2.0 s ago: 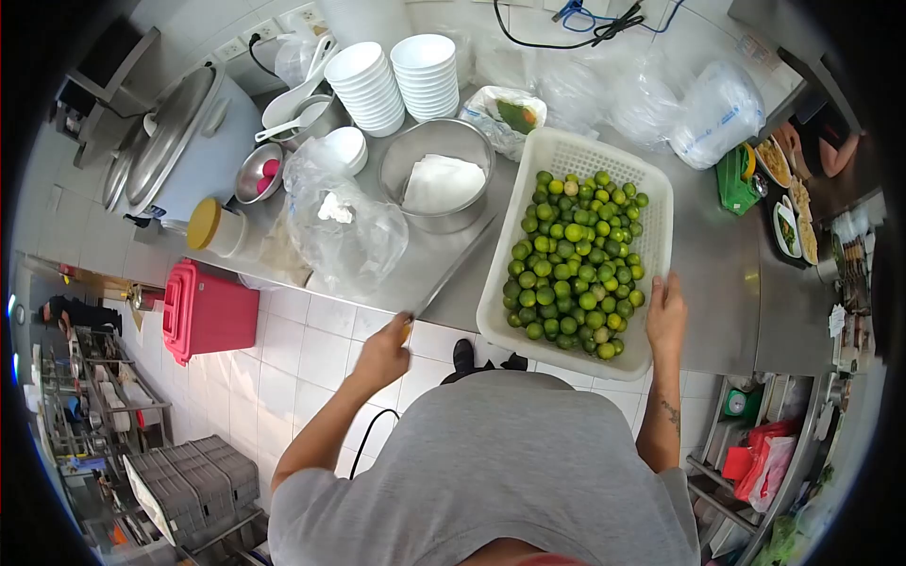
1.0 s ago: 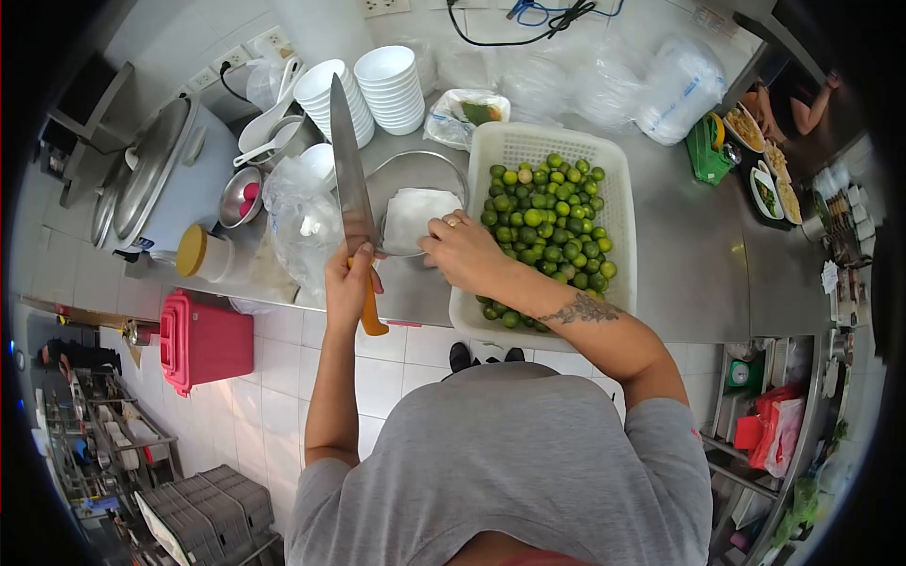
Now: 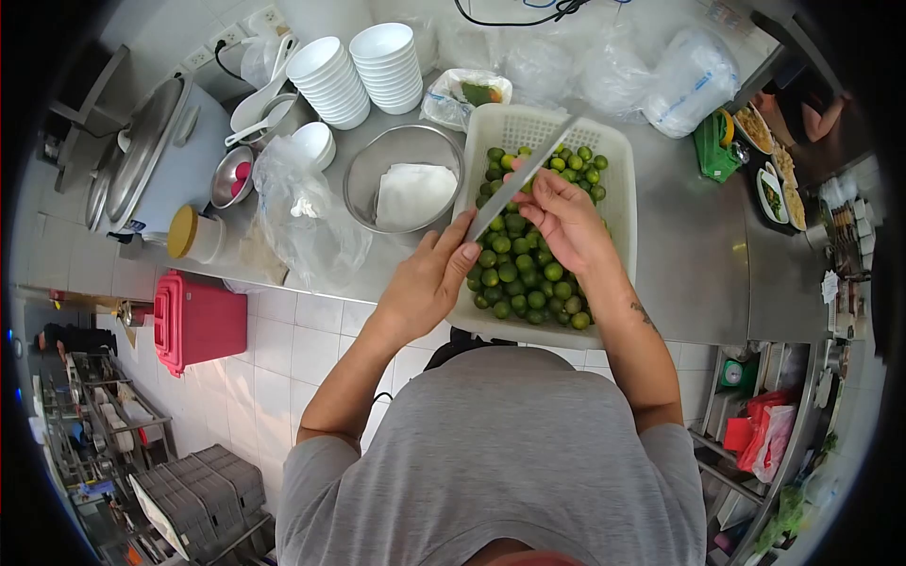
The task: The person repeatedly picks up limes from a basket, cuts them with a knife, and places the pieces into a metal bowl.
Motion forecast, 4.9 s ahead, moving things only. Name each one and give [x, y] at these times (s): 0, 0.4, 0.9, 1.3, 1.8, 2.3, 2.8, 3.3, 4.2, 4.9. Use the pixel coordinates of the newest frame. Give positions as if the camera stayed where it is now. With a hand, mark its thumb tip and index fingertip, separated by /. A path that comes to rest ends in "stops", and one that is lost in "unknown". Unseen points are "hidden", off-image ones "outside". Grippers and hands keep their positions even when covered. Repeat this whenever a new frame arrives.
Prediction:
long knife with orange handle: [493, 209] [500, 224] [508, 201] [421, 166] [461, 195] [495, 219] [492, 201] [401, 168] [492, 223] [508, 205]
small green lime: [524, 184] [531, 192] [508, 232] [419, 193] [409, 211] stops
small green lime: hidden hidden hidden hidden [494, 171] [518, 180] [476, 220] [448, 207] [396, 186] [396, 186]
small green lime: hidden hidden hidden hidden hidden hidden hidden [526, 215] [537, 201] [507, 226]
left hand: [473, 245]/[465, 212] [465, 264]/[462, 232] [480, 242]/[473, 208] [404, 200]/[398, 178] [450, 212]/[457, 199] [470, 256]/[465, 222] [469, 231]/[465, 208] [390, 191]/[392, 199] [464, 261]/[463, 222] [480, 248]/[474, 210]
right hand: [535, 177]/[518, 164] [534, 191]/[529, 177] [487, 229]/[486, 212] [529, 180]/[520, 163] [512, 178]/[502, 163] [533, 185]/[524, 179] [483, 217]/[476, 210] [533, 216]/[526, 202] [548, 200]/[536, 184] [501, 218]/[496, 207]

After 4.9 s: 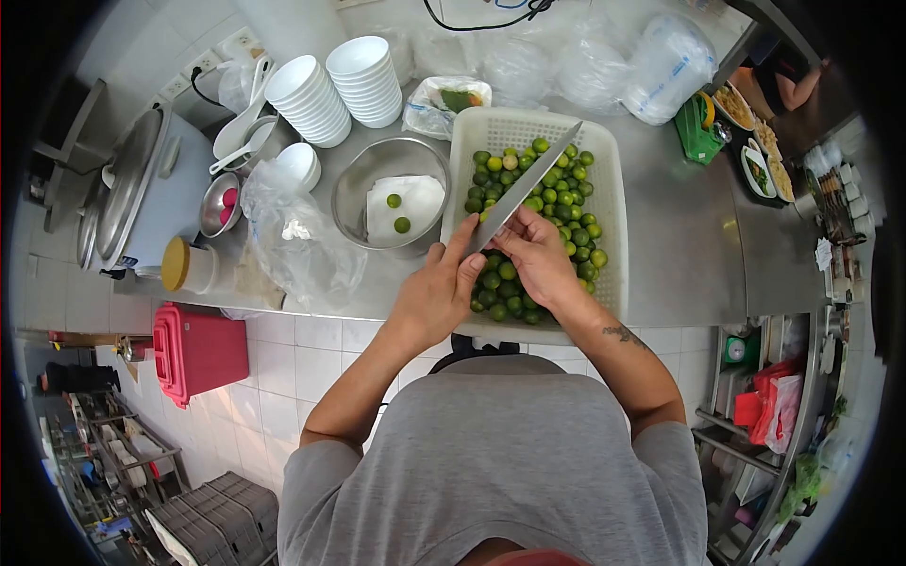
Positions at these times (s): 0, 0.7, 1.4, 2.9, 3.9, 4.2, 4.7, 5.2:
long knife with orange handle: [500, 212] [392, 189] [509, 230] [505, 202] [420, 211] [377, 201] [435, 217] [495, 225]
small green lime: [500, 231] [391, 200] [394, 191] stops
small green lime: hidden [547, 221] [531, 195] [498, 227] [443, 201] [424, 201] stops
small green lime: hidden hidden hidden hidden hidden hidden [487, 197] [524, 175]
left hand: [476, 257]/[466, 220] [388, 211]/[378, 200] [484, 273]/[477, 232] [485, 232]/[474, 216] [407, 239]/[409, 208] [367, 230]/[371, 211] [425, 239]/[428, 214] [476, 267]/[467, 230]
right hand: [494, 225]/[488, 214] [550, 228]/[550, 214] [549, 197]/[530, 183] [486, 228]/[483, 224] [451, 192]/[443, 188] [477, 207]/[472, 193] [485, 199]/[488, 192] [531, 181]/[519, 164]

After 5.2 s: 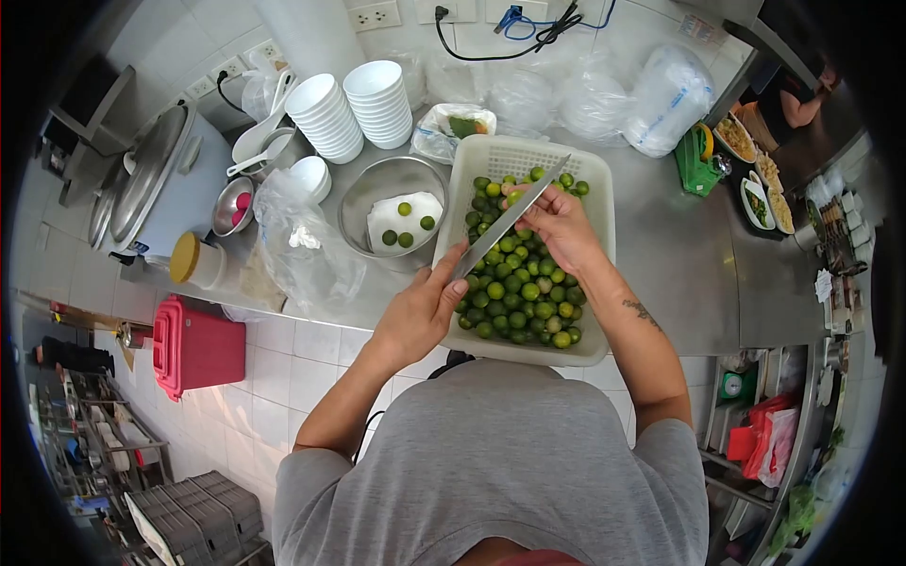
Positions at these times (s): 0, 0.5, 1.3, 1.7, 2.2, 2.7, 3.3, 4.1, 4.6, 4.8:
long knife with orange handle: [483, 243] [491, 237] [463, 200] [398, 189] [458, 240] [482, 229] [471, 217] [379, 208] [370, 212] [359, 218]
small green lime: [515, 200] [510, 208] [473, 231] [395, 201] [401, 194] stops
small green lime: hidden hidden hidden [464, 253] [502, 221] [482, 223] [461, 243] hidden hidden hidden
left hand: [462, 281]/[457, 248] [462, 284]/[457, 246] [444, 232]/[440, 206] [383, 210]/[377, 191] [438, 266]/[445, 235] [457, 267]/[457, 227] [450, 242]/[443, 232] [366, 221]/[379, 233] [353, 225]/[372, 238] [337, 229]/[360, 242]
right hand: [521, 204]/[511, 189] [515, 210]/[510, 200] [452, 229]/[451, 218] [466, 261]/[465, 244] [514, 219]/[501, 208] [486, 225]/[474, 216] [468, 237]/[454, 228] [469, 260]/[464, 246] [449, 216]/[450, 203] [456, 278]/[459, 263]

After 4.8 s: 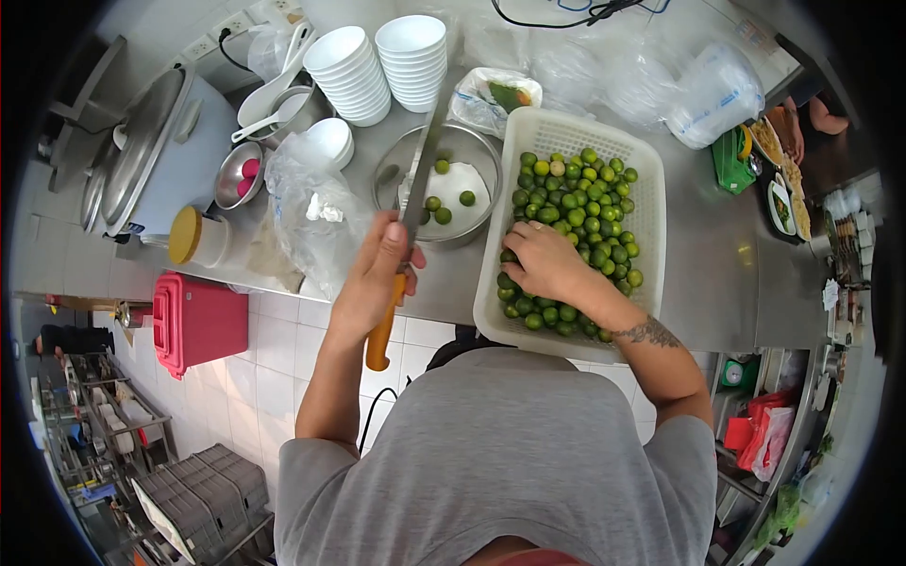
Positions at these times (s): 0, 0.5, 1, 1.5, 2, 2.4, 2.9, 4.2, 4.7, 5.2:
long knife with orange handle: [415, 201] [309, 206] [357, 193] [306, 211] [539, 222] [549, 206] [543, 199] [551, 228] [543, 230] [544, 223]
small green lime: [510, 256] [531, 221] [543, 214] [541, 213] [547, 202] [541, 216] [526, 224] [457, 188] stops
small yellowish lime: hidden hidden hidden hidden hidden hidden hidden [549, 205] [539, 212] [530, 239]
left hand: [391, 216]/[411, 228] [300, 203]/[310, 207] [358, 202]/[355, 191] [302, 213]/[315, 213] [514, 264]/[509, 220] [525, 244]/[518, 197] [521, 232]/[508, 208] [523, 267]/[516, 224] [519, 268]/[513, 225] [527, 254]/[513, 227]
right hand: [507, 266]/[511, 249] [545, 212]/[525, 203] [549, 216]/[532, 201] [547, 217]/[534, 200] [553, 206]/[542, 190] [535, 214]/[529, 204] [524, 218]/[517, 215] [564, 211]/[547, 189] [547, 223]/[533, 201] [530, 241]/[515, 223]

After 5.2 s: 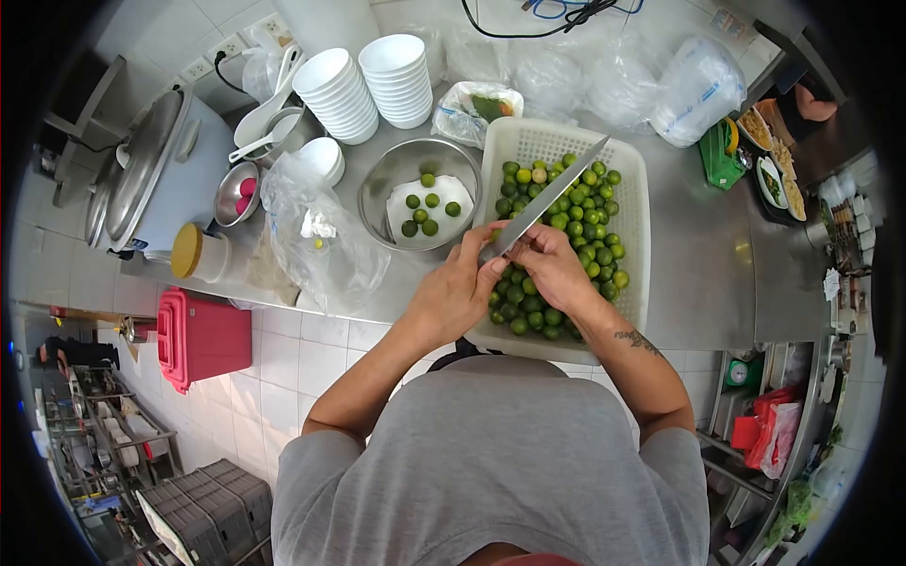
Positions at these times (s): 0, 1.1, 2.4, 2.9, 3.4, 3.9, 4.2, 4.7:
long knife with orange handle: [517, 226] [427, 184] [547, 217] [426, 183] [508, 226] [535, 215] [532, 207] [406, 172]
small green lime: hidden [550, 173] [539, 239] hidden hidden hidden hidden hidden
small green lime: hidden hidden hidden [520, 260] [530, 217] [527, 232] [516, 238] hidden
left hand: [499, 257]/[488, 232] [420, 205]/[414, 196] [534, 249]/[516, 223] [425, 191]/[413, 195] [497, 255]/[487, 224] [516, 256]/[503, 217] [516, 243]/[500, 222] [403, 190]/[401, 201]
right hand: [507, 245]/[492, 229] [555, 179]/[549, 164] [531, 237]/[524, 230] [522, 264]/[512, 245] [540, 218]/[522, 202] [523, 229]/[511, 210] [511, 243]/[498, 226] [633, 195]/[648, 170]

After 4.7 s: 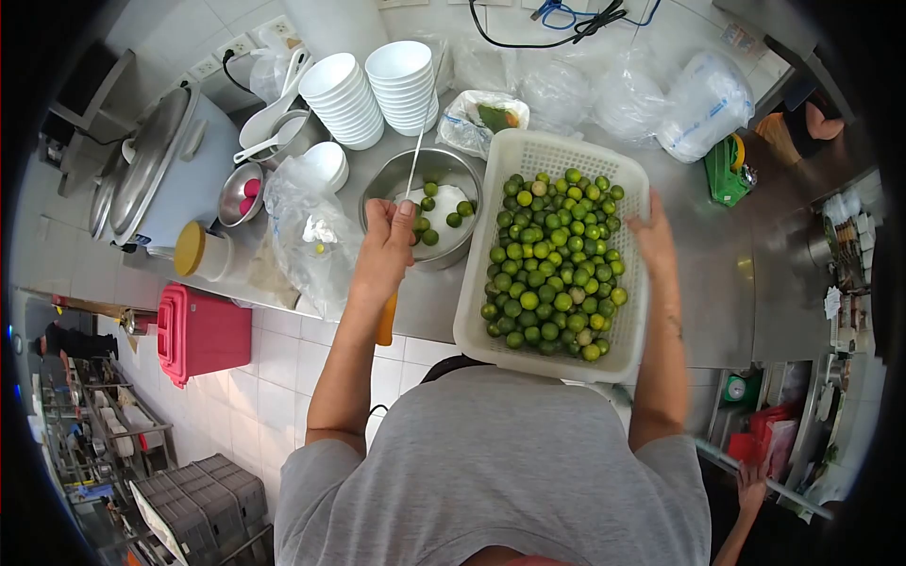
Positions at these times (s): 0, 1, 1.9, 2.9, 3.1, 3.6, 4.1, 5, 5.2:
long knife with orange handle: [411, 184] [445, 213] [480, 231] [441, 202] [405, 187] [431, 215] [496, 220] [502, 204] [473, 192]
white plastic basket of limes: [555, 255] [535, 256] stops
small green lime: hidden [521, 187] [493, 203] hidden hidden hidden hidden hidden hidden
small green lime: hidden hidden hidden hidden [556, 178] [524, 185] [513, 193] [493, 231] hidden
left hand: [407, 202]/[404, 213] [433, 239]/[435, 218] [461, 267]/[451, 224] [432, 218]/[417, 211] [399, 201]/[390, 199] [427, 220]/[431, 203] [483, 248]/[474, 221] [489, 229]/[475, 222] [462, 209]/[443, 206]
right hand: [637, 212]/[654, 187] [529, 195]/[514, 179] [502, 208]/[491, 191] [496, 205]/[492, 179] [560, 192]/[555, 170] [537, 184]/[526, 172] [530, 193]/[516, 178] [492, 230]/[479, 220] [518, 206]/[510, 183]

